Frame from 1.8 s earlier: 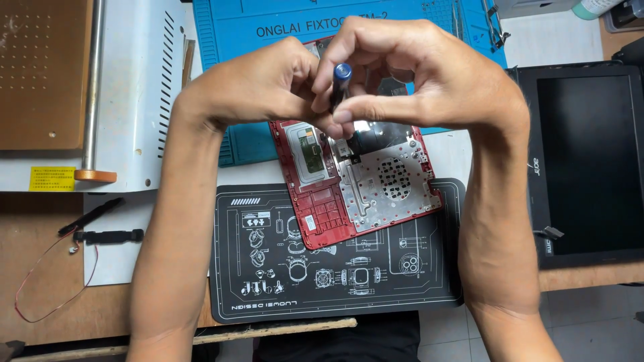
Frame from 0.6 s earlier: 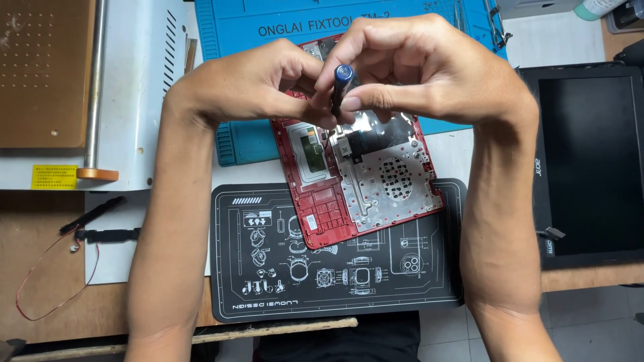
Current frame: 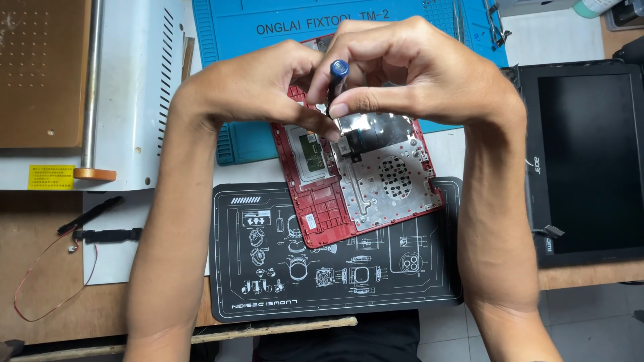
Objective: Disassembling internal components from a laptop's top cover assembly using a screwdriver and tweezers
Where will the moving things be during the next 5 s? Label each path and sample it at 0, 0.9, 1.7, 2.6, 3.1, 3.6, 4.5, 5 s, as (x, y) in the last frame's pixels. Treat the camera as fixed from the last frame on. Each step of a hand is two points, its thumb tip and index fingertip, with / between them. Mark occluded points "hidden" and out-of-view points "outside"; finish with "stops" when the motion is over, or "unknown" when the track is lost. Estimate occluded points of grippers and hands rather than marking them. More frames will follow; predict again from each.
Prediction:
black screwdriver with blue cap: (336, 90) (309, 24) outside outside outside outside outside outside
metal tweezers: (459, 20) (459, 20) (430, 31) (413, 20) (413, 24) (417, 20) (448, 26) (448, 26)
left hand: (337, 139)/(323, 118) (322, 39)/(329, 24) outside outside outside outside outside outside
right hand: (334, 116)/(313, 99) (459, 39)/(478, 19) (421, 41)/(423, 37) (413, 41)/(404, 36) (414, 42)/(402, 35) (422, 37)/(409, 30) (459, 39)/(454, 34) (453, 38)/(453, 33)

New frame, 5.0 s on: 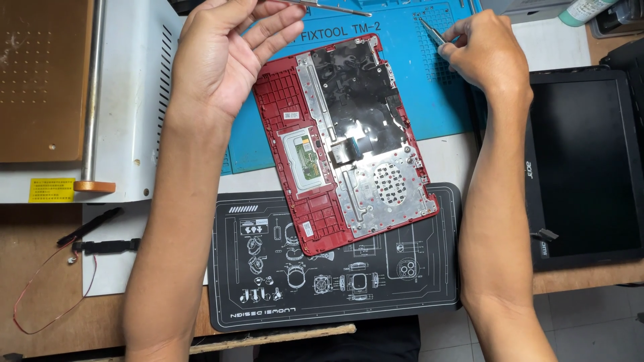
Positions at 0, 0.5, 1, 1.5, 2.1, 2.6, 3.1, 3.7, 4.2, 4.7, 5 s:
black screwdriver with blue cap: (299, 3) (289, 28) (325, 89) (336, 104) (344, 157) (351, 174) (342, 170) (342, 161) (339, 151) (336, 142) (333, 125)
metal tweezers: (438, 37) (446, 62) (432, 53) stops
left hand: outside (279, 4)/(289, 26) (333, 126)/(333, 124) (341, 134)/(338, 139) (312, 159)/(343, 179) (330, 176)/(336, 189) (318, 179)/(331, 192) (325, 173)/(329, 183) (330, 176)/(330, 175) (320, 160)/(318, 168) (327, 158)/(342, 154)
right hand: (444, 48)/(444, 43) (449, 55)/(458, 49) (436, 49)/(459, 43) (441, 25)/(476, 56) (349, 182)/(351, 147) (362, 186)/(330, 176) (350, 182)/(320, 177) (348, 193)/(322, 174) (334, 182)/(307, 170) (332, 173)/(300, 160) (347, 148)/(313, 86)

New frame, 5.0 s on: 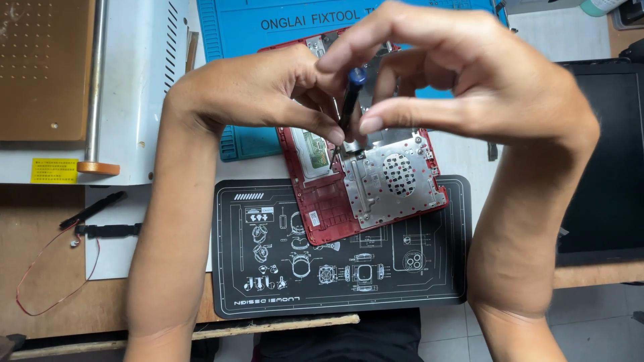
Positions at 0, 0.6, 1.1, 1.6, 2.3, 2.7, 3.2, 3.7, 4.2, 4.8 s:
black screwdriver with blue cap: (347, 111) (336, 25) outside outside outside outside outside outside hidden hidden
metal tweezers: (463, 32) (463, 32) (469, 48) (461, 29) (449, 32) (446, 35) (446, 37) (483, 42) (470, 41) (460, 32)
left hand: (340, 145)/(355, 141) outside outside outside outside outside (272, 2)/outside outside outside outside
right hand: (365, 133)/(331, 66) (466, 29)/(475, 17) (458, 47)/(470, 36) (427, 40)/(424, 32) (430, 38)/(421, 24) (430, 38)/(425, 28) (433, 39)/(429, 33) (468, 25)/(478, 18) (462, 33)/(465, 26) (456, 35)/(461, 26)

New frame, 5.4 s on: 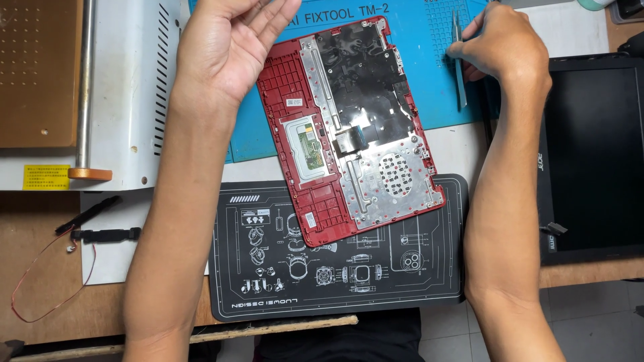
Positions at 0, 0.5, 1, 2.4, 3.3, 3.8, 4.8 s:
black screwdriver with blue cap: hidden (337, 23) (366, 36) (406, 75) (414, 71) (415, 71) (321, 222)
left hand: outside outside (362, 13)/outside (257, 159)/(259, 147) (298, 153)/(285, 128) (309, 145)/(293, 124) (279, 120)/(306, 118)
right hand: (454, 53)/(470, 41) (419, 25)/(432, 25) (361, 49)/(390, 72) (411, 96)/(406, 113) (418, 93)/(411, 119) (418, 92)/(411, 119) (336, 267)/(332, 186)

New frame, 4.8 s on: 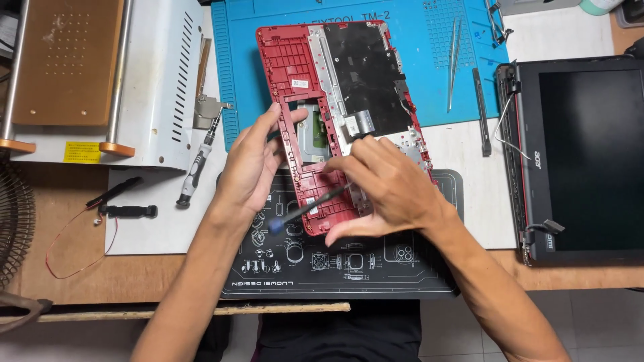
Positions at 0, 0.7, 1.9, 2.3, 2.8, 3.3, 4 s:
black screwdriver with blue cap: (314, 204) (314, 220) (313, 241) (373, 253) (298, 195) (303, 189) (310, 184)
touchpad with green circuit board: (312, 133) (311, 128) (305, 127) (305, 129) (306, 129) (308, 131) (239, 117)
left hand: (276, 106)/(304, 109) (282, 109)/(305, 109) (294, 130)/(302, 104) (289, 128)/(303, 105) (287, 124)/(303, 104) (287, 120)/(305, 105) (230, 131)/(225, 100)
right hand: (325, 247)/(326, 172) (335, 210)/(336, 179) (345, 207)/(348, 196) (352, 199)/(343, 189) (311, 237)/(311, 165) (318, 229)/(316, 158) (321, 227)/(325, 149)

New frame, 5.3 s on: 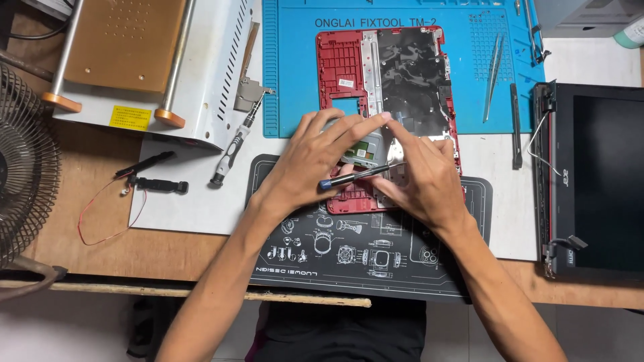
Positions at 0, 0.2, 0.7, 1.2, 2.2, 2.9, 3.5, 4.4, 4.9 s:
black screwdriver with blue cap: (360, 174) (363, 174) (352, 189) (249, 241) (181, 230) (484, 128) (490, 131) (496, 128) (496, 128)
red laptop top cover: (387, 116) (389, 116) (390, 120) (390, 120) (390, 120) (390, 120) (390, 120) (377, 119) (370, 118)
touchpad with green circuit board: (360, 147) (363, 148) (347, 165) (244, 226) (168, 206) stops
left hand: (362, 168)/(388, 116) (359, 173)/(388, 113) (331, 195)/(366, 141) (233, 256)/(249, 195) (165, 239)/(156, 184) (284, 221)/(287, 187) (346, 163)/(332, 127) (331, 135)/(329, 111) (327, 142)/(327, 123)
right hand: (373, 174)/(388, 120) (374, 177)/(388, 125) (359, 189)/(368, 143) (264, 248)/(270, 198) (198, 236)/(204, 188) (487, 146)/(491, 140) (485, 150)/(494, 134) (448, 151)/(453, 162) (561, 232)/(595, 217)

